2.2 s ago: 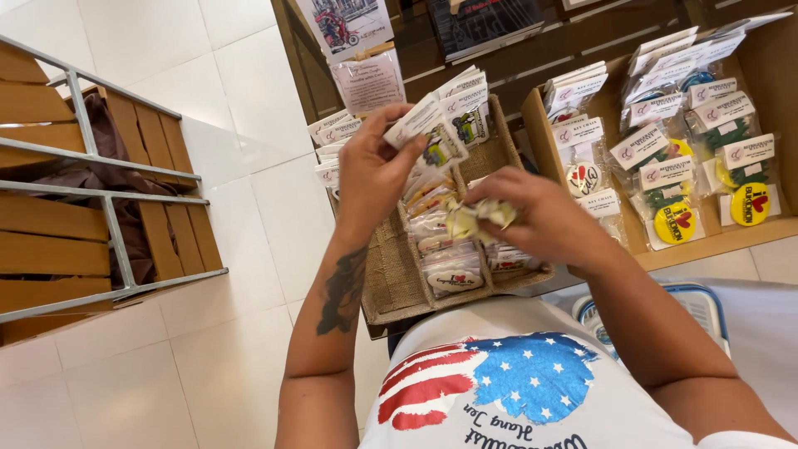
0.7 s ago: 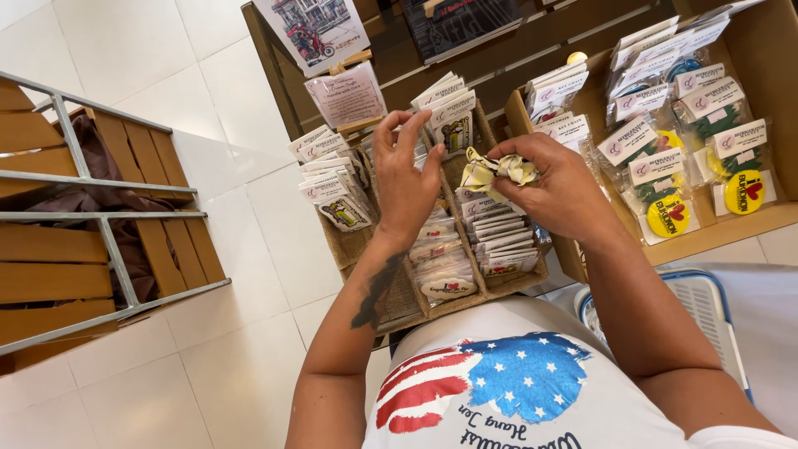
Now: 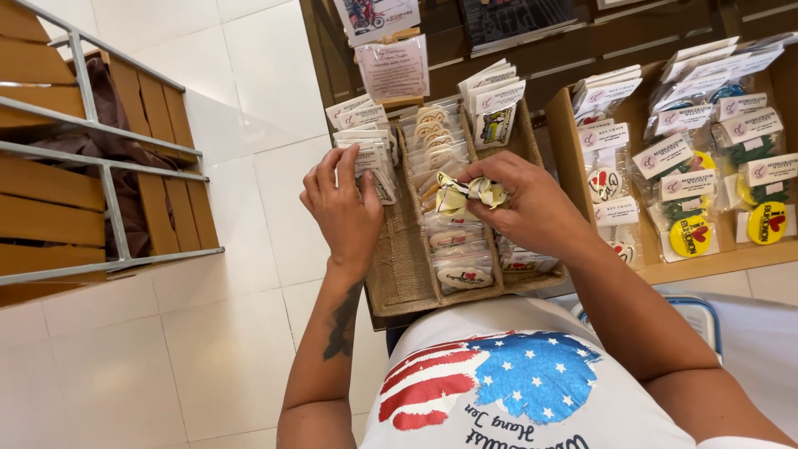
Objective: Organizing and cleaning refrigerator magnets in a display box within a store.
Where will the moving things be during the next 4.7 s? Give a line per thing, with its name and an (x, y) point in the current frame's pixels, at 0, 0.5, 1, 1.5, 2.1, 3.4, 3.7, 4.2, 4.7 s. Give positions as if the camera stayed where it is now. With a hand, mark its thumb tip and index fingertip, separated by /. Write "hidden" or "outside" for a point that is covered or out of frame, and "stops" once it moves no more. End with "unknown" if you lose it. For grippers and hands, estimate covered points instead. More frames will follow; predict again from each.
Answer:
crumpled yellow patterned cloth: (469, 193) (464, 200) (461, 203) (453, 226) (540, 178) (530, 180) (501, 189) (476, 207) (431, 225)
bagged jeepney magnet with white header: (377, 180) (368, 186) (363, 191) (401, 180) (491, 121) stops
bagged jeepney magnet with white header: hidden hidden hidden hidden (365, 174) (365, 174) (363, 173) (360, 173) (374, 192)
left hand: (369, 173)/(361, 146) (360, 183)/(356, 180) (367, 202)/(354, 169) (391, 179)/(376, 146) (484, 128)/(485, 90) (470, 136)/(469, 93) (397, 167)/(390, 139) (351, 175)/(347, 166) (373, 203)/(367, 165)
right hand: (471, 210)/(464, 183) (465, 215)/(458, 191) (464, 220)/(454, 197) (463, 241)/(446, 221) (549, 188)/(539, 159) (534, 194)/(528, 166) (505, 207)/(498, 178) (477, 221)/(468, 197) (432, 236)/(430, 212)

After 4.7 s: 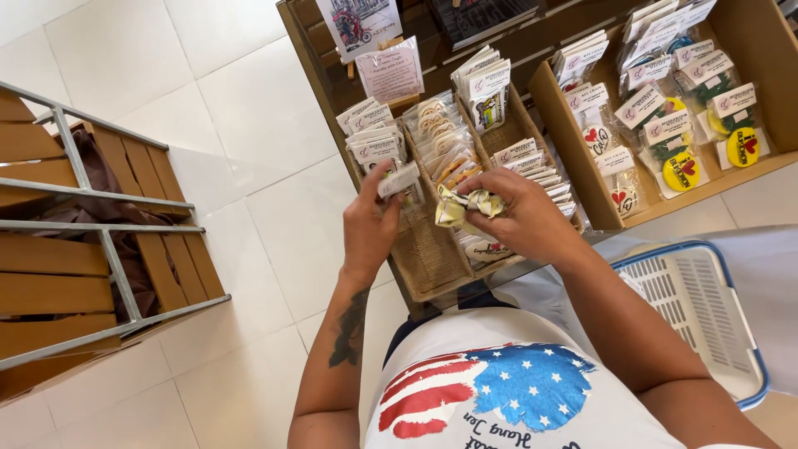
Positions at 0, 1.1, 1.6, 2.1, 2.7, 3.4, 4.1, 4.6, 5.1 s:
crumpled yellow patterned cloth: (466, 206) (541, 158) (573, 132) (567, 130) (515, 140) (483, 157) (478, 161) (449, 150) (533, 145)
bagged jeepney magnet with white header: (401, 186) (501, 77) (520, 82) (509, 90) (507, 78) stops
bagged jeepney magnet with white header: hidden (401, 142) (401, 142) (401, 142) (401, 142) (401, 142) (406, 152) (427, 139) (491, 76)
left hand: (399, 199)/(389, 161) (490, 95)/(485, 66) (510, 98)/(519, 78) (493, 102)/(502, 84) (435, 133)/(428, 108) (385, 146)/(384, 122) (400, 157)/(398, 144) (418, 143)/(420, 115) (473, 96)/(481, 52)
right hand: (469, 217)/(463, 194) (542, 169)/(534, 138) (575, 132)/(571, 107) (573, 132)/(564, 107) (517, 154)/(514, 127) (486, 169)/(477, 145) (481, 177)/(476, 151) (456, 167)/(442, 142) (534, 156)/(527, 130)

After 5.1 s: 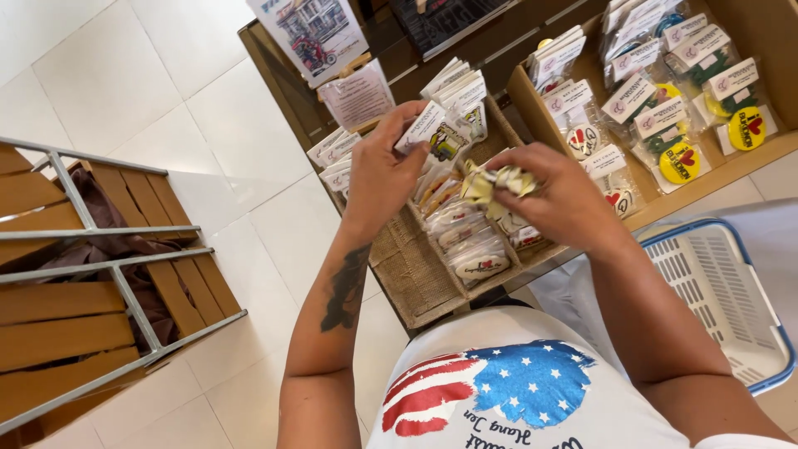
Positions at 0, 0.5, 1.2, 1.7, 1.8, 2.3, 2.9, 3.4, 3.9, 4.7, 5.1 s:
crumpled yellow patterned cloth: (495, 186) (538, 155) (505, 174) (457, 193) (444, 201) (435, 214) (409, 195) (424, 197) (498, 190) (520, 150) (490, 162)
bagged jeepney magnet with white header: (434, 136) (474, 116) (467, 119) (467, 119) (467, 119) (467, 119) (467, 119) (467, 119) hidden hidden hidden
bagged jeepney magnet with white header: hidden (356, 192) (356, 192) (362, 191) (363, 191) (368, 191) (391, 211) (404, 186) (467, 125) stops
left hand: (426, 147)/(427, 105) (453, 138)/(476, 95) (445, 143)/(464, 90) (393, 183)/(389, 156) (377, 188)/(373, 160) (355, 184)/(356, 184) (381, 207)/(379, 183) (393, 198)/(395, 172) (457, 135)/(462, 111) (437, 137)/(445, 109) (363, 176)/(351, 141)
right hand: (497, 197)/(488, 171) (538, 161)/(535, 133) (508, 186)/(499, 160) (459, 210)/(453, 183) (447, 216)/(440, 190) (437, 224)/(427, 201) (415, 206)/(402, 179) (430, 215)/(412, 188) (501, 201)/(491, 175) (519, 167)/(517, 137) (491, 176)/(484, 147)

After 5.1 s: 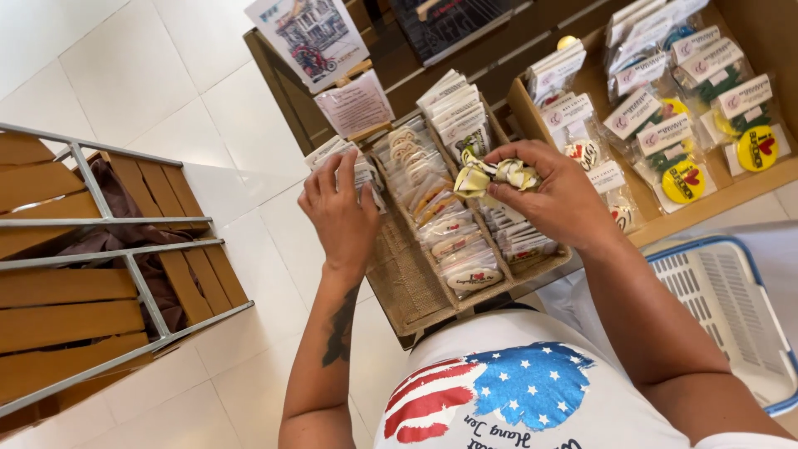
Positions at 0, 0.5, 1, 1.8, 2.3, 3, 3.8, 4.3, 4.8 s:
crumpled yellow patterned cloth: (493, 177) (454, 205) (416, 224) (408, 253) (415, 256) (467, 239) (534, 152) (528, 157) (450, 199)
bagged jeepney magnet with white header: (360, 199) (364, 203) (378, 219) (362, 220) (358, 220) (393, 190) (481, 148) (479, 151) (480, 143)
left hand: (369, 185)/(358, 151) (358, 195)/(358, 196) (382, 217)/(372, 199) (358, 217)/(349, 196) (357, 215)/(346, 195) (391, 190)/(379, 168) (478, 162)/(477, 137) (463, 159)/(467, 137) (389, 188)/(384, 169)
right hand: (493, 191)/(487, 162) (456, 220)/(446, 192) (420, 232)/(406, 205) (422, 265)/(399, 247) (429, 266)/(407, 246) (476, 246)/(458, 227) (533, 167)/(535, 136) (529, 174)/(526, 143) (455, 218)/(449, 192)

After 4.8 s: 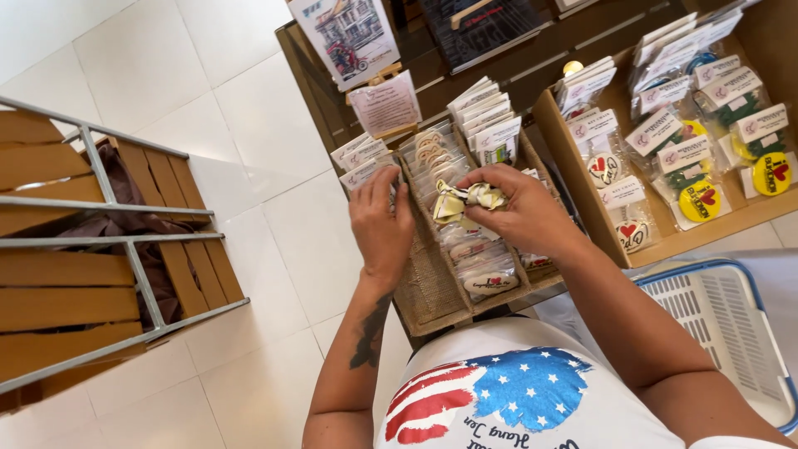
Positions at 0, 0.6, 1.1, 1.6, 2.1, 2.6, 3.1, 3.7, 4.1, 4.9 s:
crumpled yellow patterned cloth: (465, 200) (449, 208) (416, 215) (435, 246) (466, 250) (473, 251) (473, 250) (469, 242) (464, 225) (458, 213)
bagged jeepney magnet with white header: (371, 190) (373, 187) (386, 188) (398, 174) (499, 146) (508, 157) stops
bagged jeepney magnet with white header: hidden hidden hidden hidden (392, 169) (392, 169) (392, 169) (392, 169) (392, 169) (391, 187)
left hand: (403, 186)/(400, 168) (370, 192)/(365, 195) (382, 196)/(351, 160) (381, 177)/(349, 143) (478, 157)/(477, 110) (493, 173)/(504, 140) (501, 167)/(505, 139) (461, 160)/(468, 134) (393, 172)/(383, 147) (391, 190)/(391, 186)
right hand: (468, 219)/(464, 193) (451, 223)/(444, 200) (424, 232)/(410, 213) (446, 258)/(430, 244) (470, 260)/(464, 235) (478, 261)/(469, 243) (479, 258)/(470, 241) (474, 253)/(461, 235) (470, 236)/(457, 214) (462, 226)/(452, 202)

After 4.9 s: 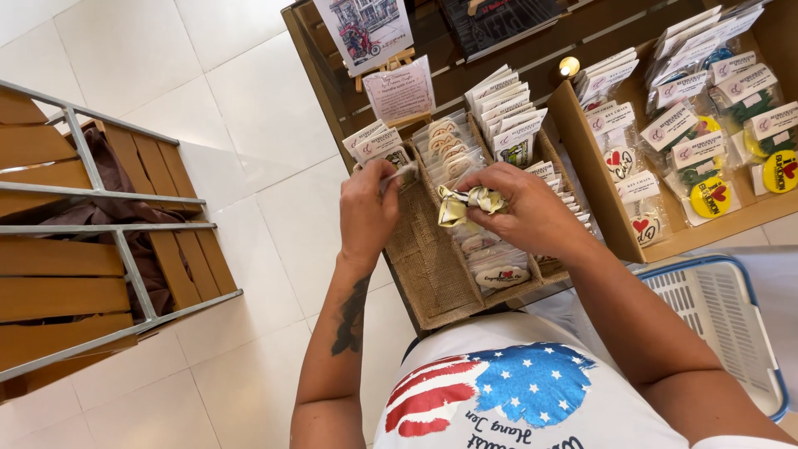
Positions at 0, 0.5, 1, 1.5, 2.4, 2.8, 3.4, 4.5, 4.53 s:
crumpled yellow patterned cloth: (466, 203) (450, 229) (562, 190) (554, 189) (537, 197) (540, 191) (532, 196) stops
bagged jeepney magnet with white header: (399, 176) (440, 162) (496, 153) (517, 157) (516, 149) stops
left hand: (397, 180)/(397, 176) (414, 157)/(410, 140) (502, 149)/(507, 140) (505, 160)/(513, 152) (499, 164)/(525, 111) (500, 165)/(508, 99) (494, 166)/(500, 91) (506, 176)/(473, 94) (506, 177)/(475, 93)
right hand: (470, 217)/(461, 193) (463, 240)/(448, 220) (569, 193)/(565, 165) (563, 193)/(553, 168) (543, 208)/(534, 180) (540, 198)/(533, 162) (538, 201)/(532, 166) (535, 200)/(538, 154) (534, 200)/(536, 154)

